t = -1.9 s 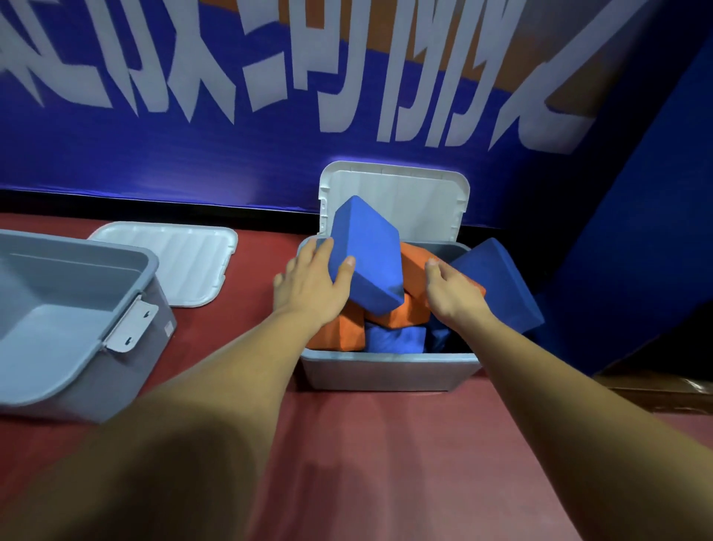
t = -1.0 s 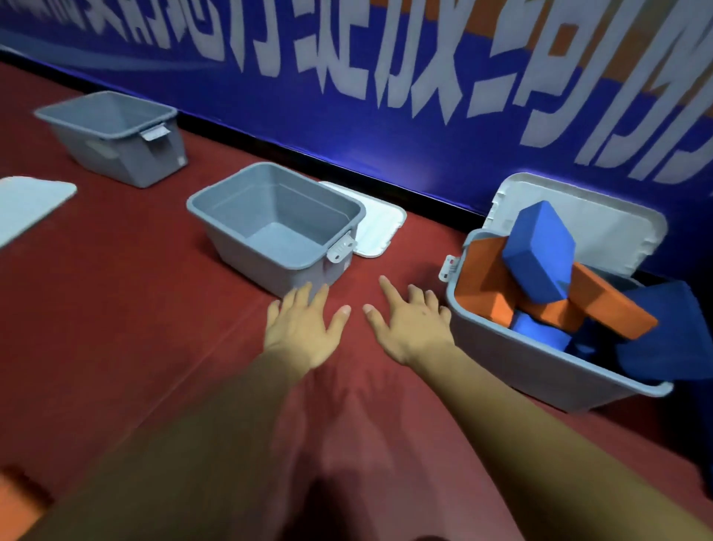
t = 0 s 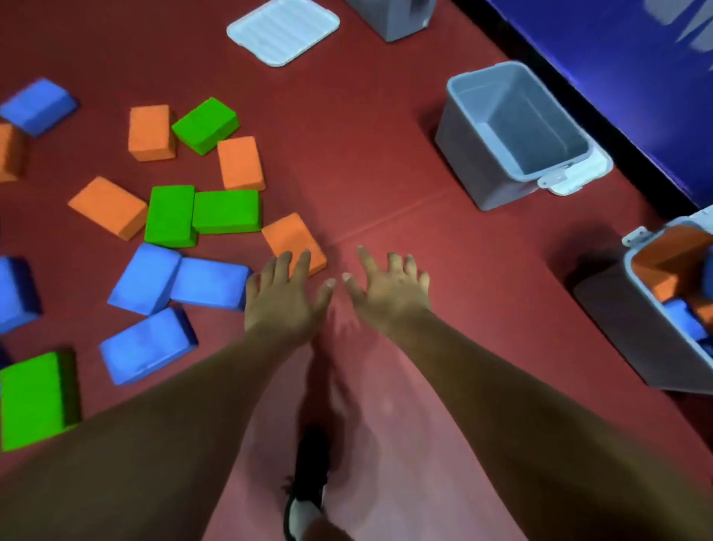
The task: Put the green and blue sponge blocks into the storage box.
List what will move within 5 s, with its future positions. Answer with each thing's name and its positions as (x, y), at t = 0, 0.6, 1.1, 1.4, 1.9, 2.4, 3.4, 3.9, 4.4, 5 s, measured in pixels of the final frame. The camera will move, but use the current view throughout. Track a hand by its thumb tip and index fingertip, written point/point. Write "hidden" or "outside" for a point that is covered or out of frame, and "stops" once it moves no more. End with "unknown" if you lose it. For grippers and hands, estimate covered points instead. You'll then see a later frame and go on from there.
green sponge block: (37, 399) (37, 399) (37, 399) (37, 399) (37, 399) (38, 398) (67, 390) (126, 326) (254, 288) (369, 221)
blue sponge block: (147, 346) (147, 346) (147, 346) (147, 346) (147, 346) (152, 343) (162, 365) (234, 350) (353, 344) (447, 274)
left hand: (330, 282)/(302, 252) (124, 354)/(102, 333) (29, 392)/(12, 371) (18, 395)/(0, 380) (53, 392)/(35, 381) (67, 386)/(32, 376) (76, 386)/(35, 368) (133, 340)/(103, 297) (276, 307)/(250, 257) (403, 227)/(388, 180)
right hand: (346, 273)/(362, 245) (142, 341)/(160, 310) (54, 376)/(71, 341) (39, 390)/(63, 352) (102, 391)/(97, 353) (120, 385)/(106, 338) (96, 384)/(118, 342) (156, 344)/(206, 310) (306, 316)/(360, 306) (428, 226)/(474, 229)

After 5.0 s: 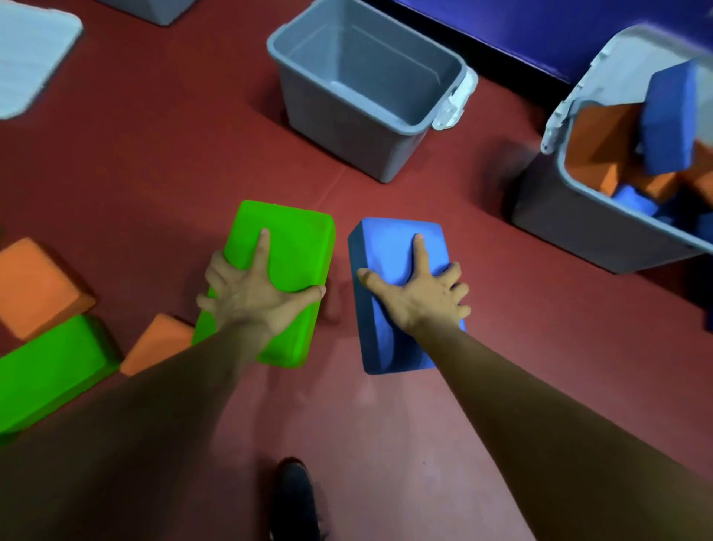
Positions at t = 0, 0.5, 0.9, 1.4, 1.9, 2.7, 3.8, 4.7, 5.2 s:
green sponge block: (269, 281) (318, 132) (339, 70) (341, 52) (357, 97) stops
blue sponge block: (405, 294) (430, 162) (437, 92) (421, 68) (384, 103) stops
blue sponge block: hidden hidden hidden hidden hidden hidden hidden (136, 410) (224, 215)
orange sponge block: (158, 344) (158, 344) hidden hidden hidden hidden hidden (196, 316) (314, 135)
left hand: (324, 288)/(261, 227) (381, 103)/(331, 55) (400, 22)/outside outside (376, 4)/outside (264, 86)/(223, 72) unknown
right hand: (362, 270)/(422, 236) (421, 97)/(463, 102) (441, 9)/(476, 29) outside/(459, 6) (417, 13)/(442, 17) (316, 96)/(331, 80) unknown

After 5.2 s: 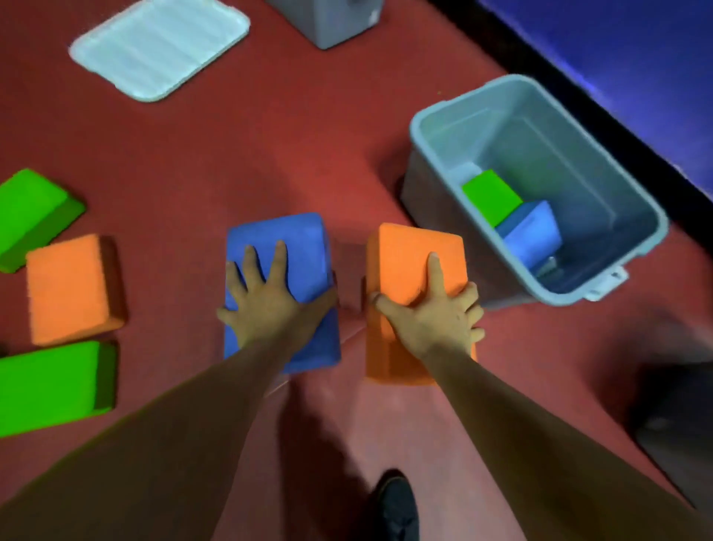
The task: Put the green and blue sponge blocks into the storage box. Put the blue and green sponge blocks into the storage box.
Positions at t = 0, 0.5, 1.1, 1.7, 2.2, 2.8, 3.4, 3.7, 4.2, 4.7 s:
blue sponge block: (282, 292) (423, 201) (494, 183) stops
orange sponge block: (418, 303) (593, 259) (556, 244) stops
green sponge block: (56, 387) (56, 387) (56, 387) (56, 387) (56, 387) (56, 387) (56, 387) (56, 373) (95, 403) (160, 420)
left hand: (339, 290)/(279, 240) (561, 174)/(513, 112) (556, 137)/(495, 106) (236, 207)/(175, 185) outside outside outside outside outside outside
right hand: (379, 288)/(442, 256) (632, 193)/(688, 203) (597, 178)/(633, 172) (316, 226)/(357, 182) outside outside outside outside (4, 463)/(19, 386) (12, 453)/(99, 370)

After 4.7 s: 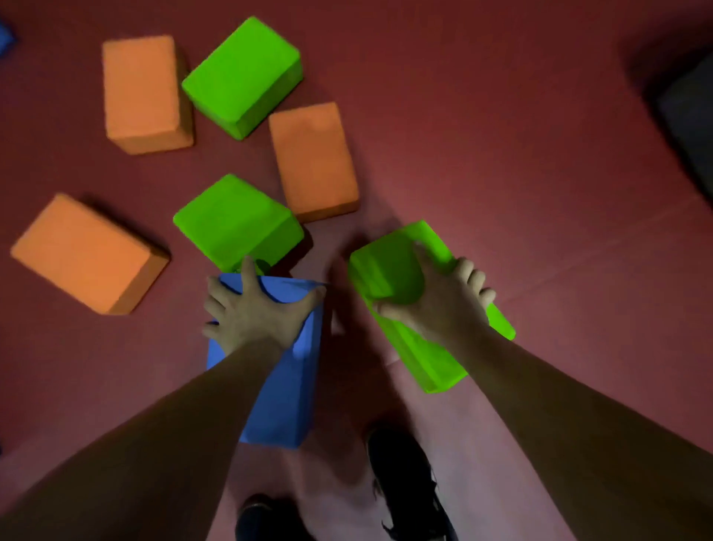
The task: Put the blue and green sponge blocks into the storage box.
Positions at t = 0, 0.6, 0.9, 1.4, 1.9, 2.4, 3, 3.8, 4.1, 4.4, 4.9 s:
blue sponge block: (270, 357) (478, 245) (631, 173) outside outside stops
green sponge block: (430, 307) (678, 290) outside outside outside stops
left hand: (322, 286)/(246, 259) outside/(616, 88) outside outside outside outside (634, 25)/(507, 28) outside outside outside outside
right hand: (372, 307)/(421, 240) outside outside outside outside outside outside/(701, 51) outside outside outside outside

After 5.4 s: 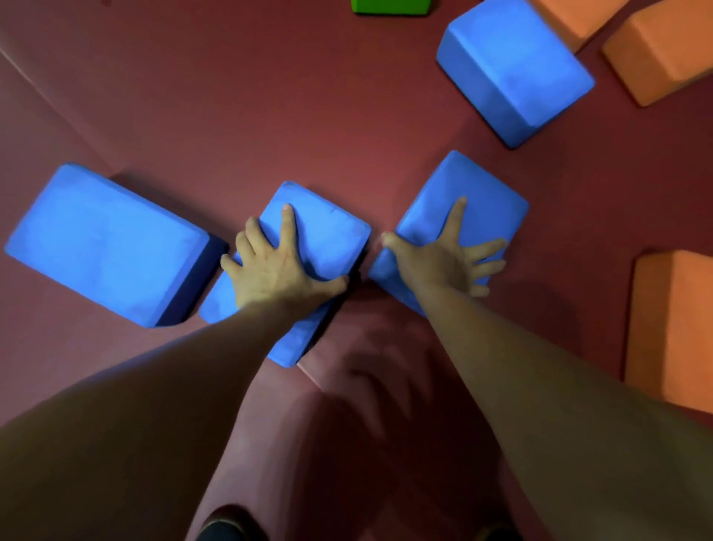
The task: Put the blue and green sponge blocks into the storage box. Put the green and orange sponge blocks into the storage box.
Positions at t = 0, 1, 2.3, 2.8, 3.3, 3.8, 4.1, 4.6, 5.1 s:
blue sponge block: (287, 273) outside outside hidden outside outside outside outside hidden
blue sponge block: (449, 232) outside hidden hidden hidden outside outside outside hidden
left hand: (351, 280)/(283, 209) outside unknown
right hand: (383, 231)/(464, 199) outside unknown

